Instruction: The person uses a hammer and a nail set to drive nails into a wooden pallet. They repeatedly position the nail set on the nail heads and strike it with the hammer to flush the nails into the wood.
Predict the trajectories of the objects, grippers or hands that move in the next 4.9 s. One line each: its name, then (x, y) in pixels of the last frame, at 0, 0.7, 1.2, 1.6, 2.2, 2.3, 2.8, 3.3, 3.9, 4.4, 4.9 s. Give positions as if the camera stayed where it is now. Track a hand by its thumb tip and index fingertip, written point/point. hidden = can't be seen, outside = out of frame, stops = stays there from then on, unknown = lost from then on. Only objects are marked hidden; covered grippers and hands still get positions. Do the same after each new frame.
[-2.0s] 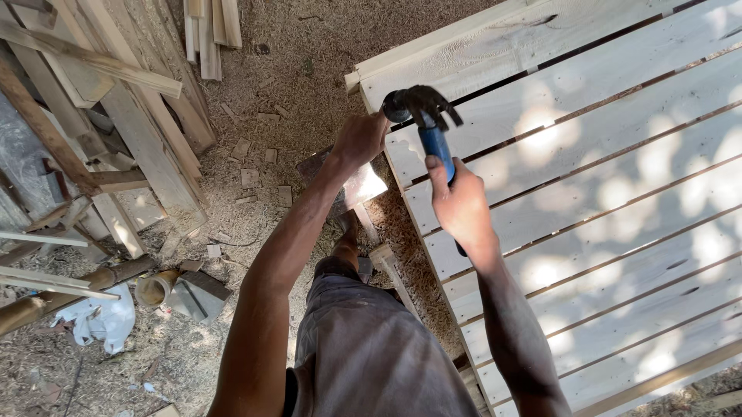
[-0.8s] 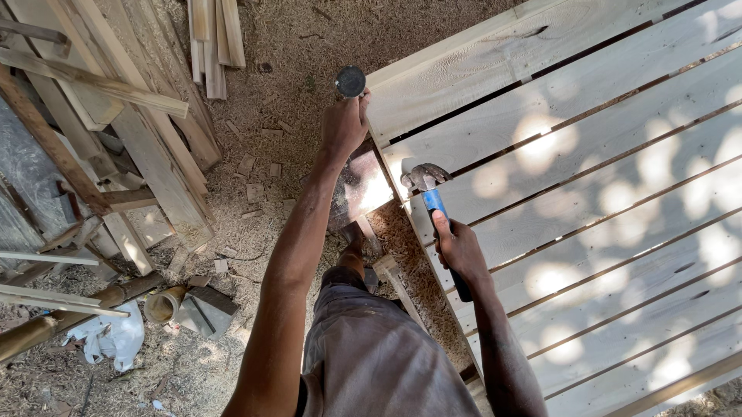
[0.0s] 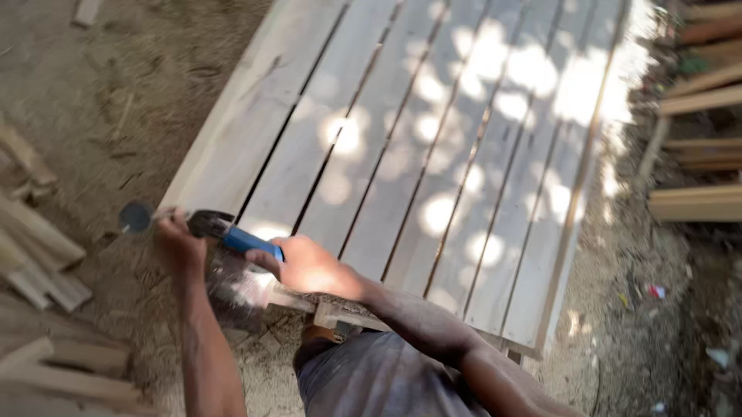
blue-handled claw hammer: (241, 241) (365, 281) (341, 265) (310, 253) (296, 240) (293, 235) (211, 287) (64, 348) (168, 280) (208, 257) (209, 235)
metal nail set with round flat head: (146, 218) (295, 384) (212, 360) (34, 375) (67, 225) (99, 196) (185, 194) (188, 225) (195, 221) (179, 176) (195, 88)
left hand: (180, 215)/(174, 216) (296, 382)/(301, 374) (212, 367)/(226, 370) (52, 383)/(65, 384) (94, 229)/(107, 223) (125, 207)/(135, 207) (182, 210)/(185, 202) (186, 203)/(185, 213) (180, 219)/(174, 213) (188, 192)/(194, 194) (215, 111)/(221, 113)
right hand: (259, 259)/(274, 266) (357, 291)/(374, 297) (327, 272)/(344, 291) (299, 254)/(301, 280) (286, 232)/(283, 259) (281, 232)/(277, 258) (199, 282)/(186, 304) (55, 313)/(74, 313) (142, 269)/(135, 292) (189, 249)/(189, 270) (191, 223)/(188, 242)

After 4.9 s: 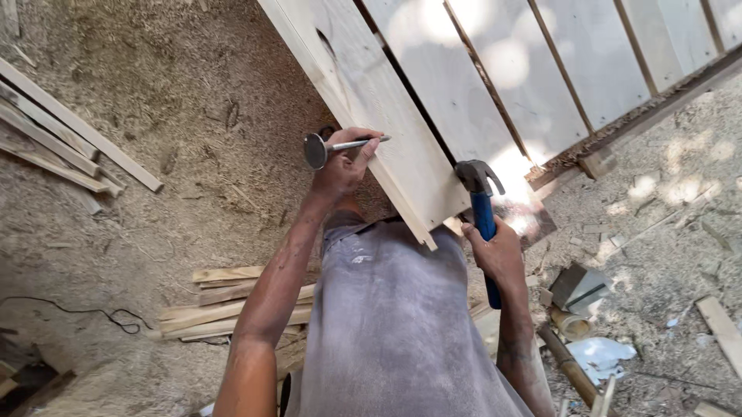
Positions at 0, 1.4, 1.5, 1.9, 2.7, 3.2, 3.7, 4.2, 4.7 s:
blue-handled claw hammer: (483, 218) (409, 133) (407, 115) (358, 85) (405, 162) (407, 162) (446, 86) (447, 87) (406, 160)
metal nail set with round flat head: (341, 146) (326, 51) (337, 58) (344, 69) (347, 15) (348, 18) (370, 27) (385, 43) (339, 21)
left hand: (376, 141)/(380, 136) (335, 65)/(332, 64) (331, 69)/(329, 73) (332, 67)/(340, 60) (369, 36)/(359, 42) (370, 40)/(363, 45) (374, 39)/(375, 35) (380, 52)/(372, 55) (364, 44)/(361, 50)
right hand: (464, 226)/(475, 236) (389, 132)/(402, 162) (390, 120)/(399, 152) (347, 86)/(373, 129) (401, 159)/(399, 193) (403, 161)/(403, 196) (441, 112)/(425, 145) (441, 89)/(437, 131) (400, 164)/(399, 196)

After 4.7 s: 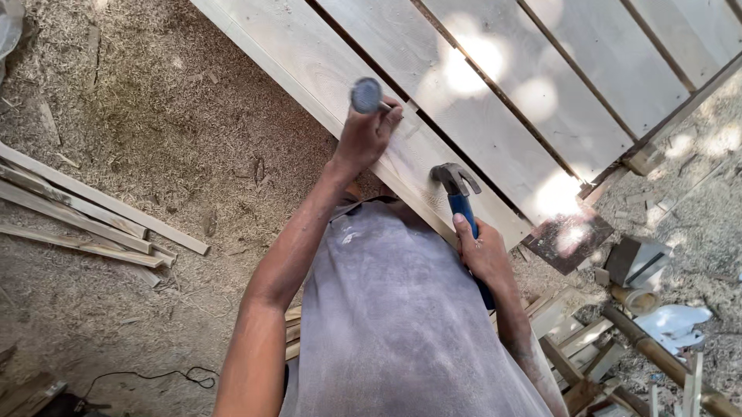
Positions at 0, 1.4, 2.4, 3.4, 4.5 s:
blue-handled claw hammer: (461, 211) (451, 174) (460, 210) (472, 160) (316, 92)
metal nail set with round flat head: (373, 101) (395, 121) (412, 56) (424, 67) outside
left hand: (401, 116)/(397, 119) (395, 115)/(407, 107) (438, 71)/(433, 68) (439, 79)/(440, 76) (242, 3)/outside
right hand: (459, 217)/(461, 243) (436, 178)/(447, 208) (452, 212)/(453, 240) (462, 169)/(462, 199) (303, 94)/(319, 126)

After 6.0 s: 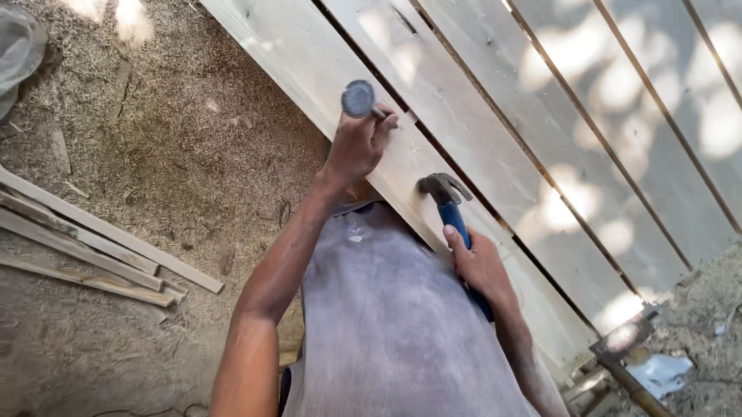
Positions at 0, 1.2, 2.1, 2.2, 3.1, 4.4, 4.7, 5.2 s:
blue-handled claw hammer: (453, 222) (465, 165) (456, 211) (456, 212) (556, 123) (274, 8) (286, 23) (310, 35)
metal nail set with round flat head: (369, 107) (416, 116) (435, 58) (433, 61) (463, 80) (124, 0) (120, 25) (143, 40)
left hand: (394, 115)/(393, 115) (412, 125)/(409, 113) (446, 77)/(441, 80) (446, 78)/(439, 80) (449, 85)/(444, 79) outside (143, 7)/(158, 10) (164, 12)/(179, 15)
right hand: (449, 220)/(455, 244) (460, 174)/(463, 192) (448, 215)/(448, 241) (450, 213)/(450, 242) (519, 138)/(517, 167) (239, 16)/(265, 47) (275, 23)/(306, 66) (298, 30)/(333, 60)

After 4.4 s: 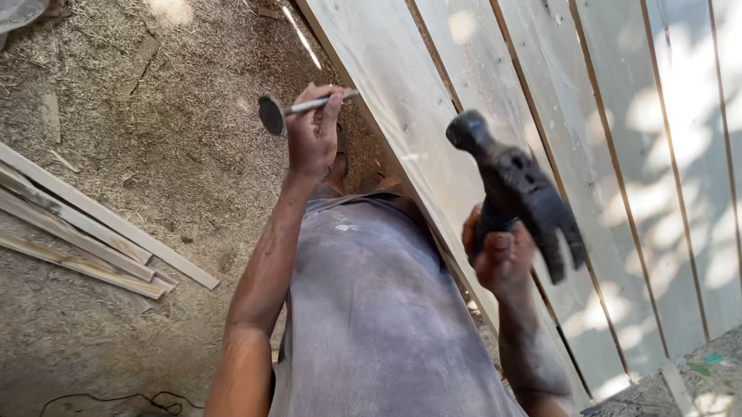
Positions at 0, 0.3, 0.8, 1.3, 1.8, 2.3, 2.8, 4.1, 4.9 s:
blue-handled claw hammer: (504, 208) (461, 170) (458, 162) (455, 166) (457, 169) (448, 178) (436, 171) (454, 178) (556, 199)
metal nail set with round flat head: (304, 107) (292, 127) (320, 152) (391, 121) (381, 123) (354, 111) (344, 96) (389, 106) (400, 104)
left hand: (335, 98)/(341, 98) (323, 118)/(329, 116) (351, 135)/(356, 132) (388, 120)/(393, 124) (388, 122)/(383, 132) (381, 118)/(383, 114) (381, 87)/(378, 86) (408, 123)/(398, 117) (412, 121)/(406, 109)
right hand: (486, 222)/(464, 213) (459, 176)/(463, 203) (456, 163)/(468, 182) (455, 173)/(452, 203) (459, 174)/(458, 198) (435, 193)/(445, 192) (429, 193)/(438, 188) (437, 188)/(450, 195) (543, 238)/(524, 224)

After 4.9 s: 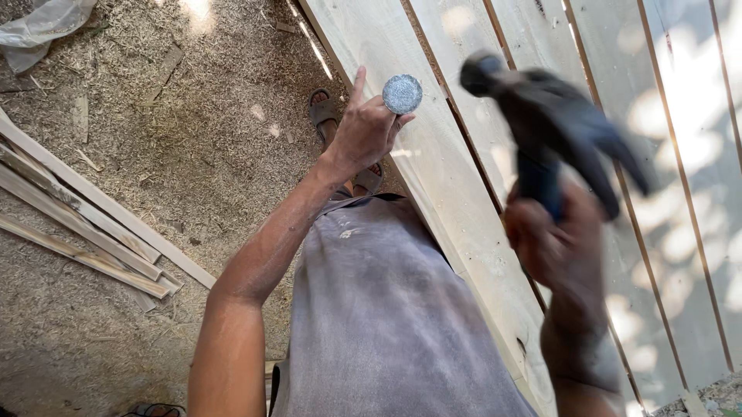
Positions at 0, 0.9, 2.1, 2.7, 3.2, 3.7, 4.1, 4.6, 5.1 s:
blue-handled claw hammer: (540, 174) (494, 164) (538, 141) (651, 167) (506, 129) (490, 155) (487, 154) (465, 154) (507, 156)
metal nail set with round flat head: (401, 101) (394, 101) (399, 95) (409, 99) (408, 99) (388, 83) (398, 91) (414, 106) (395, 91)
left hand: (412, 118)/(407, 106) (408, 113)/(400, 112) (411, 116)/(403, 112) (415, 107)/(405, 104) (412, 115)/(402, 115) (404, 101)/(391, 109) (410, 112)/(396, 113) (415, 120)/(402, 120) (409, 115)/(399, 116)
right hand: (523, 208)/(512, 205) (485, 176)/(488, 201) (539, 169)/(527, 195) (506, 146)/(507, 169) (513, 149)/(502, 182) (492, 163)/(483, 196) (490, 169)/(484, 197) (480, 169)/(486, 200) (509, 171)/(497, 199)

